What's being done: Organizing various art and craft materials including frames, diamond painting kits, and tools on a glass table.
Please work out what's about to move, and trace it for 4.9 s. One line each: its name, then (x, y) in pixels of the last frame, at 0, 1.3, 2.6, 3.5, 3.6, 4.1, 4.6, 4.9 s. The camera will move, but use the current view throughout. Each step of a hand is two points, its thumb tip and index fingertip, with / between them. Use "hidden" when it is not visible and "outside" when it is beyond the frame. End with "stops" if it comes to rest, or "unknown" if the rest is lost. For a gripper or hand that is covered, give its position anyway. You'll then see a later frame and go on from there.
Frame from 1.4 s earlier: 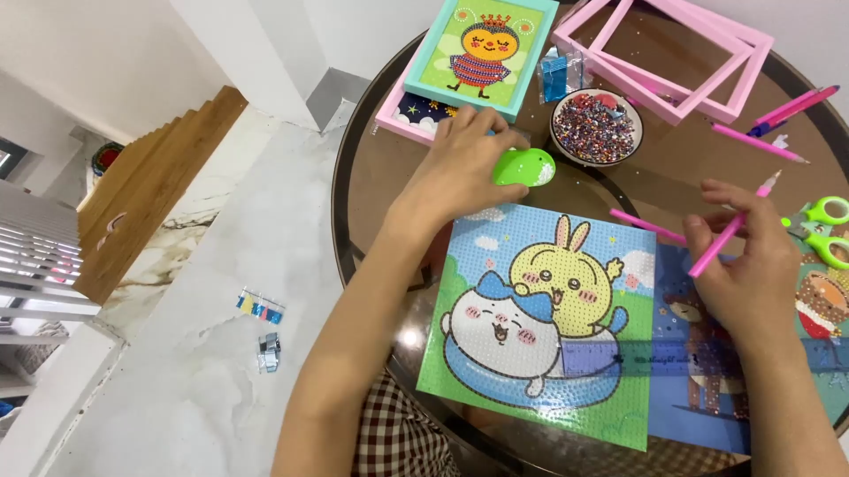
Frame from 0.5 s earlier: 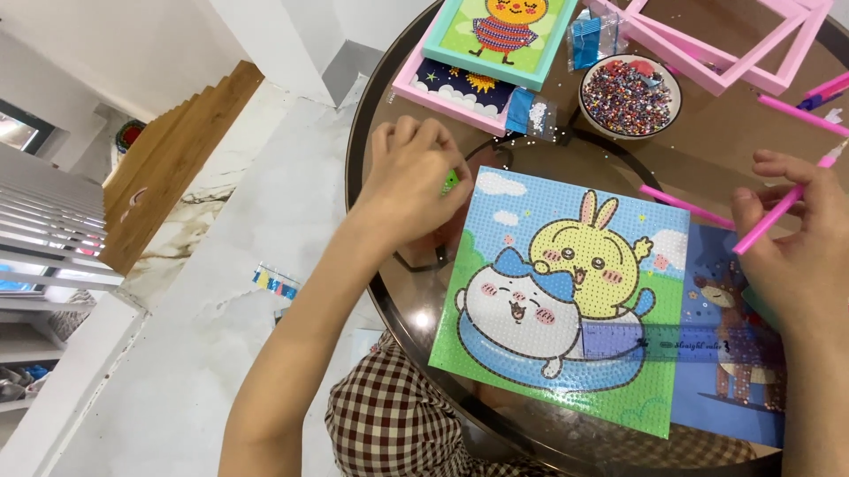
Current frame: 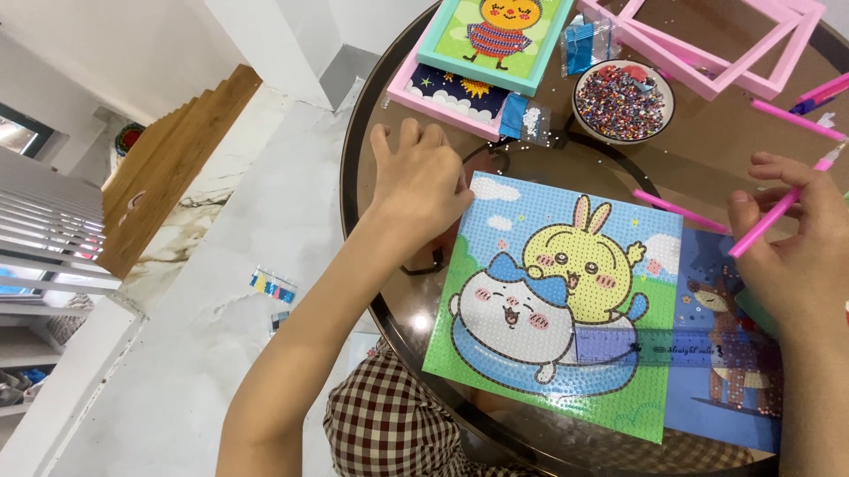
green plastic bead tray: hidden (419, 189) (419, 189) (452, 201) (480, 219) (551, 279) stops
pink diamond painting pen: (784, 204) (773, 215) outside (809, 209) (818, 229) (652, 296) (638, 300) (636, 300)
transparent blue ruler: (716, 350) (716, 350) (778, 244) (795, 261) stops
left hand: (463, 190)/(449, 195) (409, 253)/(412, 277) (415, 219)/(413, 161) (455, 231)/(437, 181) (484, 252)/(472, 197) (541, 301)/(553, 253) stops
right hand: (741, 201)/(755, 174) (723, 225)/(738, 209) (768, 244)/(823, 254) (793, 189)/(802, 184) (789, 191)/(774, 192) (599, 292)/(586, 288) (589, 287)/(579, 286) (589, 288)/(575, 285)

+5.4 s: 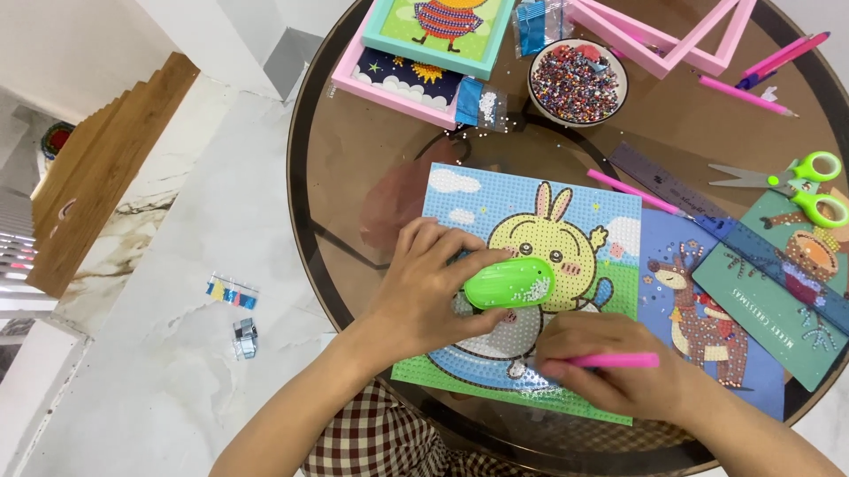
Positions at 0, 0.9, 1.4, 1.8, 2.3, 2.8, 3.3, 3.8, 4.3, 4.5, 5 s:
green plastic bead tray: (509, 284) (507, 283) (504, 281) (481, 261) (478, 267) (480, 267) (477, 269) (482, 277) stops
pink diamond painting pen: (597, 360) (574, 371) (790, 323) (797, 266) outside (677, 369) (791, 275) (609, 320) (574, 293) (568, 296) (589, 343)
transparent blue ruler: (743, 242) (743, 242) (743, 242) (740, 240) (767, 238) (663, 373) (743, 252) (737, 240) stops
left hand: (508, 311)/(510, 254) (508, 312)/(508, 255) (503, 313)/(502, 253) (481, 289)/(478, 236) (459, 266)/(457, 212) (488, 370)/(503, 236) (479, 308)/(476, 243) (480, 309)/(482, 251) (474, 304)/(479, 255) (476, 303)/(478, 256) (482, 308)/(482, 252)
right hand: (544, 372)/(538, 371) (530, 381)/(526, 376) (726, 305)/(671, 304) (743, 273)/(769, 253) (799, 265)/(809, 248) (620, 363)/(667, 369) (769, 240)/(795, 251) (565, 288)/(532, 279) (521, 285)/(508, 286) (517, 287)/(505, 286) (529, 351)/(517, 353)

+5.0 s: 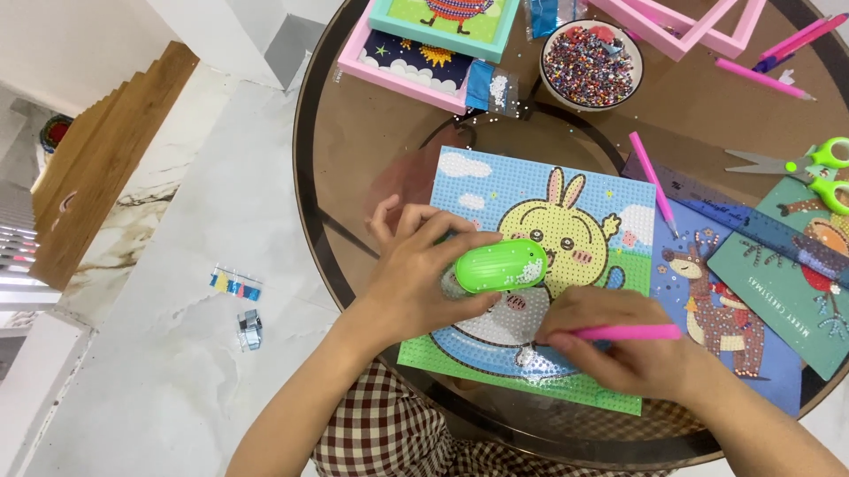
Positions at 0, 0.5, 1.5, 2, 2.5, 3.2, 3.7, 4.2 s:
pink diamond painting pen: (613, 333) (582, 349) (816, 266) outside (715, 388) (817, 287) (797, 282) (703, 333)
transparent blue ruler: (757, 227) (757, 227) (763, 233) (773, 240) (706, 385) (777, 267) (774, 271) (799, 286)
left hand: (499, 298)/(499, 241) (501, 296)/(500, 239) (494, 293)/(496, 237) (495, 288)/(492, 236) (507, 376)/(507, 213) (497, 298)/(489, 243) (495, 315)/(501, 255) (503, 312)/(509, 252)
right hand: (551, 341)/(537, 342) (537, 359)/(531, 358) (751, 261)/(787, 236) (793, 255)/(831, 240) (640, 375)/(704, 377) (767, 251)/(813, 268) (764, 235)/(798, 261) (710, 318)/(633, 276)

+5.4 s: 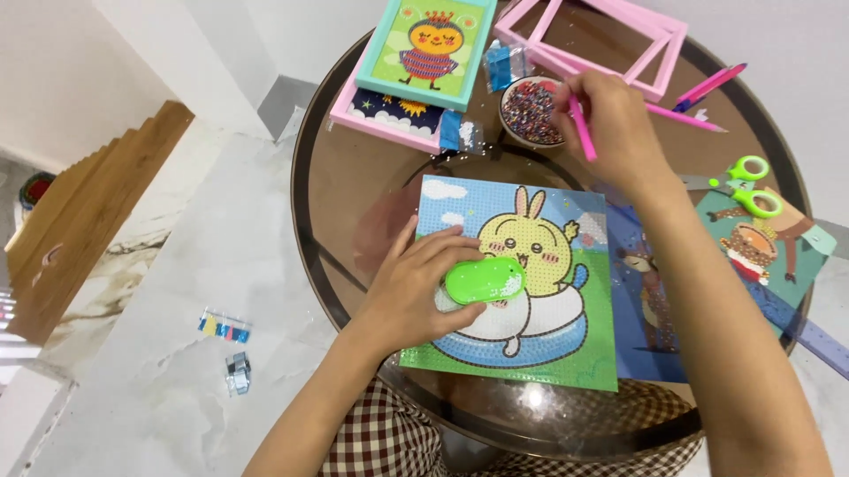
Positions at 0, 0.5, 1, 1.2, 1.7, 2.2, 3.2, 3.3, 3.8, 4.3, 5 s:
green plastic bead tray: (484, 281) (484, 278) (486, 278) (487, 277) (486, 278) (486, 281) (487, 276) (486, 277) (487, 275) (419, 218) (382, 217)
pink diamond painting pen: (580, 123) (631, 190) (575, 298) (571, 303) (562, 310) (617, 323) (576, 344) (577, 346) (683, 283) (696, 196) (696, 218)
transparent blue ruler: (736, 285) (736, 285) (736, 285) (736, 285) (736, 285) (736, 285) (736, 285) (736, 285) (736, 285) (736, 285) (719, 266)
left hand: (485, 306)/(483, 256) (484, 307)/(483, 255) (484, 306)/(484, 255) (485, 305)/(485, 256) (486, 306)/(486, 257) (484, 309)/(485, 258) (485, 302)/(484, 255) (485, 303)/(485, 253) (486, 307)/(484, 251) (429, 241)/(408, 203) (391, 238)/(371, 208)
right hand: (570, 121)/(558, 116) (579, 178)/(562, 153) (522, 304)/(518, 290) (520, 307)/(516, 290) (510, 314)/(507, 297) (548, 330)/(545, 317) (524, 354)/(519, 346) (523, 355)/(520, 347) (622, 276)/(616, 275) (667, 173)/(668, 180) (647, 238)/(676, 218)

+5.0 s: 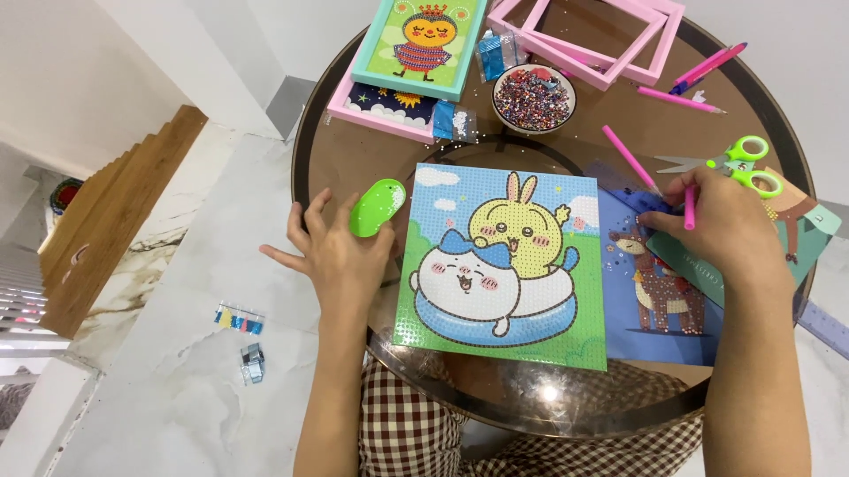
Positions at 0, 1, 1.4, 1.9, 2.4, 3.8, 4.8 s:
pink diamond painting pen: (691, 201) (595, 342) (607, 354) (717, 358) (757, 238) (803, 268) (793, 271)
transparent blue ruler: (716, 249) (629, 327) (616, 325) (626, 316) (721, 202) (687, 198) (687, 198)
left hand: (386, 228)/(366, 200) (474, 315)/(430, 194) (474, 309)/(438, 196) (438, 262)/(403, 183) (401, 230)/(375, 190) (383, 238)/(349, 198) (370, 231)/(367, 218)
right hand: (642, 222)/(672, 201) (544, 321)/(551, 326) (555, 342)/(563, 322) (652, 329)/(685, 334) (729, 205)/(756, 211) (821, 235)/(810, 188) (829, 237)/(783, 207)

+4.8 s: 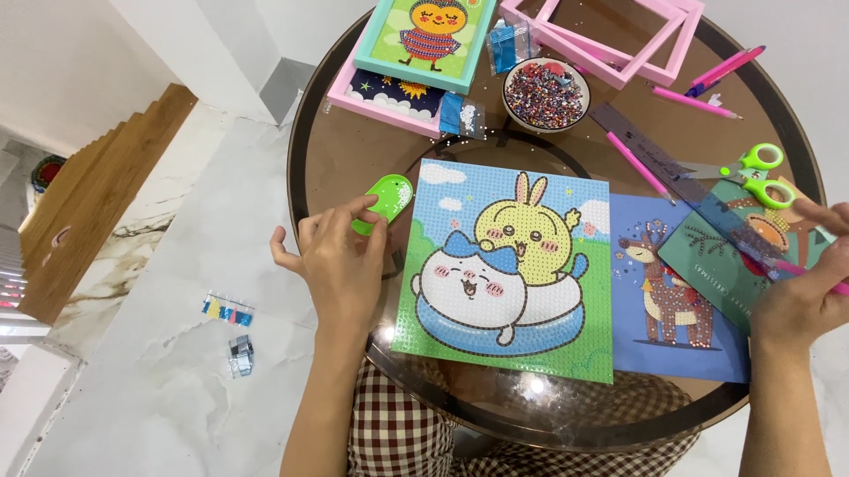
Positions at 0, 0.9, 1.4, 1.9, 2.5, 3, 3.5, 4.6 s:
green plastic bead tray: (382, 203) (381, 203) (497, 96) (550, 53) (561, 61) (576, 44) (591, 28) (528, 143)
pink diamond painting pen: (812, 277) (814, 271) (833, 262) (826, 255) (825, 258) (817, 256) (815, 253) (807, 256)
left hand: (378, 220)/(376, 207) (391, 223)/(357, 187) (509, 121)/(481, 50) (508, 72)/(563, 11) (564, 66)/(617, 51) (575, 58)/(625, 40) (566, 63)/(605, 35) (513, 153)/(510, 149)
right hand: outside/(805, 211) outside outside/(846, 192) outside/(830, 196) outside/(825, 198) (845, 213)/(816, 199) (841, 211)/(811, 198) (837, 212)/(806, 202)

